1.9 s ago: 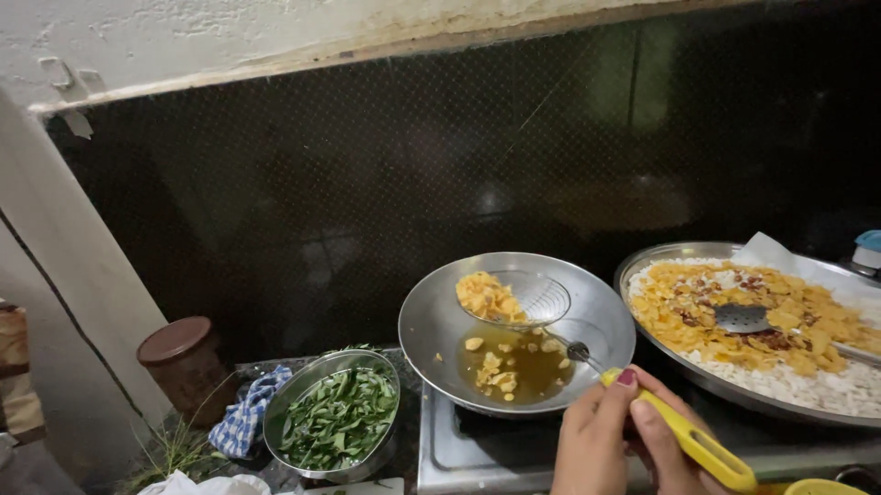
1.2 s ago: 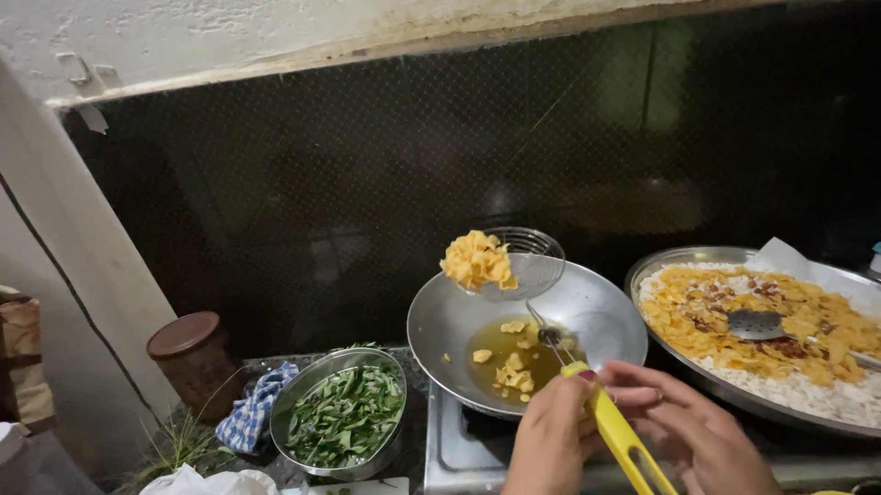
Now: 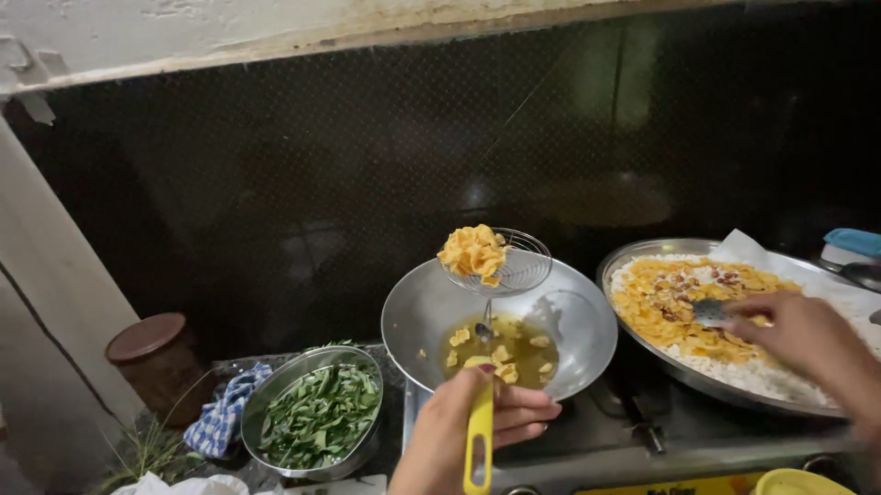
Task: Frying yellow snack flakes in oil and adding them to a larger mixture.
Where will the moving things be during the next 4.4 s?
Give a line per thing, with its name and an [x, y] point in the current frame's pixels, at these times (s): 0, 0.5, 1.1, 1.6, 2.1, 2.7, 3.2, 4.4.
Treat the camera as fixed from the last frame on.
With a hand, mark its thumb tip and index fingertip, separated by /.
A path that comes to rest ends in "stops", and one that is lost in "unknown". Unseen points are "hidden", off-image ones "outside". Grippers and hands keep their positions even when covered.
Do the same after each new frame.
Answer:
wire skimmer with yellow handle: [485, 331] [482, 328] [478, 341] [482, 356] [508, 406] [516, 432] [507, 432] [511, 416]
large scoop of fried yellow flakes: [474, 253] [479, 255] [469, 262] [467, 275] [484, 318] [488, 353] [474, 349] [480, 329]
left hand: [478, 364]/[524, 384] [482, 362]/[495, 394] [478, 371]/[494, 406] [481, 388]/[500, 426] [516, 435]/[534, 466] [530, 469]/[559, 490] [523, 472]/outside [525, 455]/[549, 481]
right hand: [726, 331]/[732, 316] [759, 305]/[770, 294] [588, 331]/[580, 305] [523, 394]/[515, 364] [545, 462]/[534, 432] outside/[549, 468] outside [569, 449]/[575, 413]

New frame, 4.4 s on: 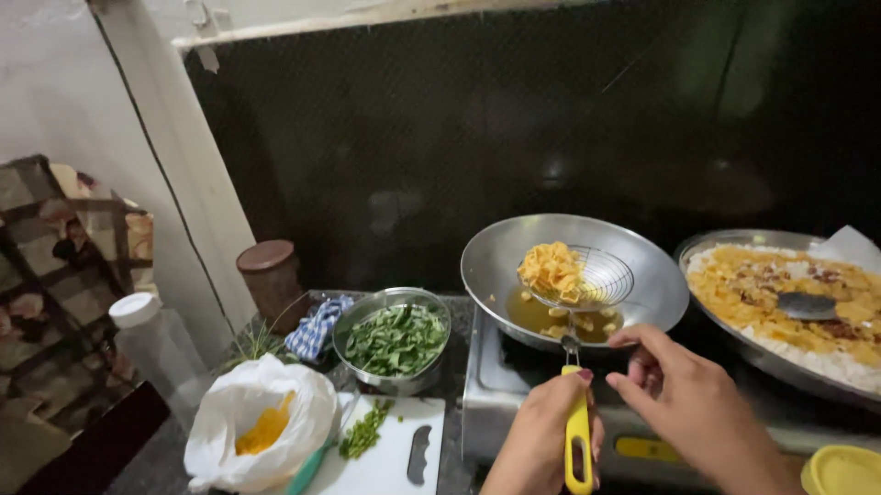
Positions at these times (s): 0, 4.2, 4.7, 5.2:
large scoop of fried yellow flakes: [552, 271] [551, 240] [546, 266] [552, 263]
right hand: [617, 382]/[627, 356] [587, 402]/[570, 370] [581, 411]/[562, 382] [589, 417]/[566, 384]

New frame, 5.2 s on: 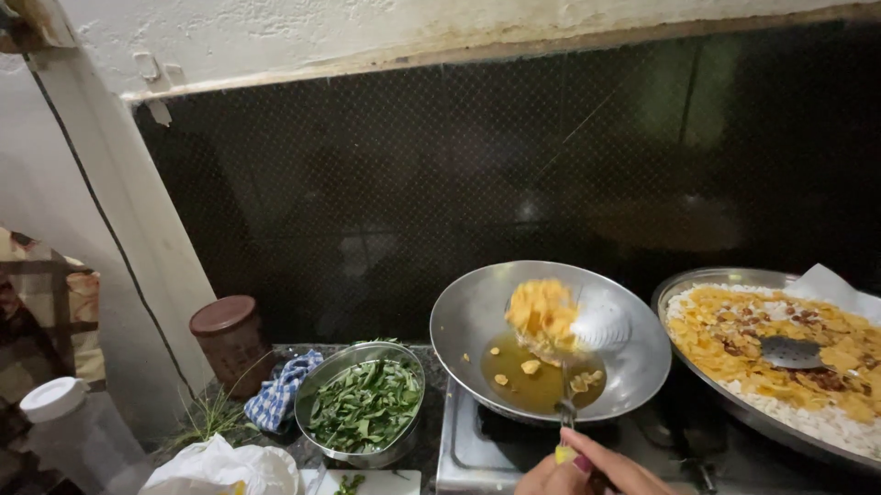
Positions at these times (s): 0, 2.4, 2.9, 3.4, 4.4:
wire skimmer with yellow handle: [564, 408] hidden [583, 388] [607, 389] [668, 399]
large scoop of fried yellow flakes: [542, 311] hidden [538, 288] [548, 302] [622, 313]
right hand: [595, 486]/[566, 447] [649, 480]/[668, 461] unknown

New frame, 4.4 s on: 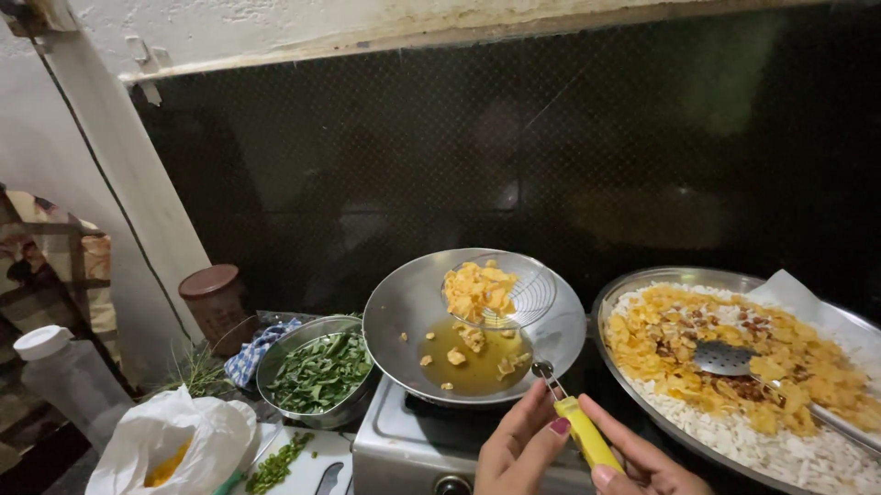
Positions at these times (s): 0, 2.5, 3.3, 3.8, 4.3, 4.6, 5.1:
wire skimmer with yellow handle: [542, 370] hidden hidden [638, 332] [562, 327] [564, 351] [679, 305]
large scoop of fried yellow flakes: [479, 290] [727, 336] [727, 336] hidden hidden hidden hidden
small clump of fried yellow flakes: [471, 344] [471, 344] [471, 344] [471, 344] [485, 332] [458, 343] [592, 309]
left hand: [555, 431]/[543, 387] [502, 392]/[491, 355] [498, 391]/[487, 355] [452, 386]/[446, 355] [422, 384]/[417, 355] [415, 386]/[413, 355] [413, 385]/[411, 356]

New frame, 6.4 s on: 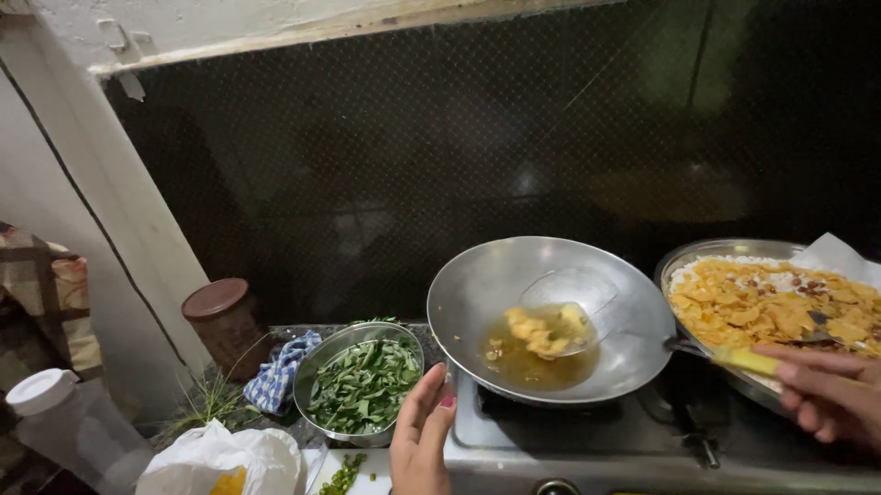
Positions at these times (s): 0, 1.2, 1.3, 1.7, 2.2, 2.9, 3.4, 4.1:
wire skimmer with yellow handle: [672, 344] [623, 373] [631, 369] [640, 376] [702, 325] [624, 355] [620, 380] [617, 388]
small clump of fried yellow flakes: [542, 330] [477, 354] [484, 344] [485, 348] [572, 312] [493, 342] [468, 349] [469, 351]
left hand: [446, 406]/[437, 372] [442, 407]/[434, 373] [442, 408]/[434, 373] [442, 410]/[434, 378] [441, 415]/[433, 381] [437, 414]/[430, 382] [441, 409]/[434, 377] [436, 362]/[438, 357]
right hand: [785, 374]/[767, 357] [742, 402]/[726, 391] [749, 399]/[736, 391] [767, 403]/[747, 397] [820, 364]/[800, 341] [729, 390]/[716, 372] [741, 420]/[724, 404] [736, 422]/[722, 414]

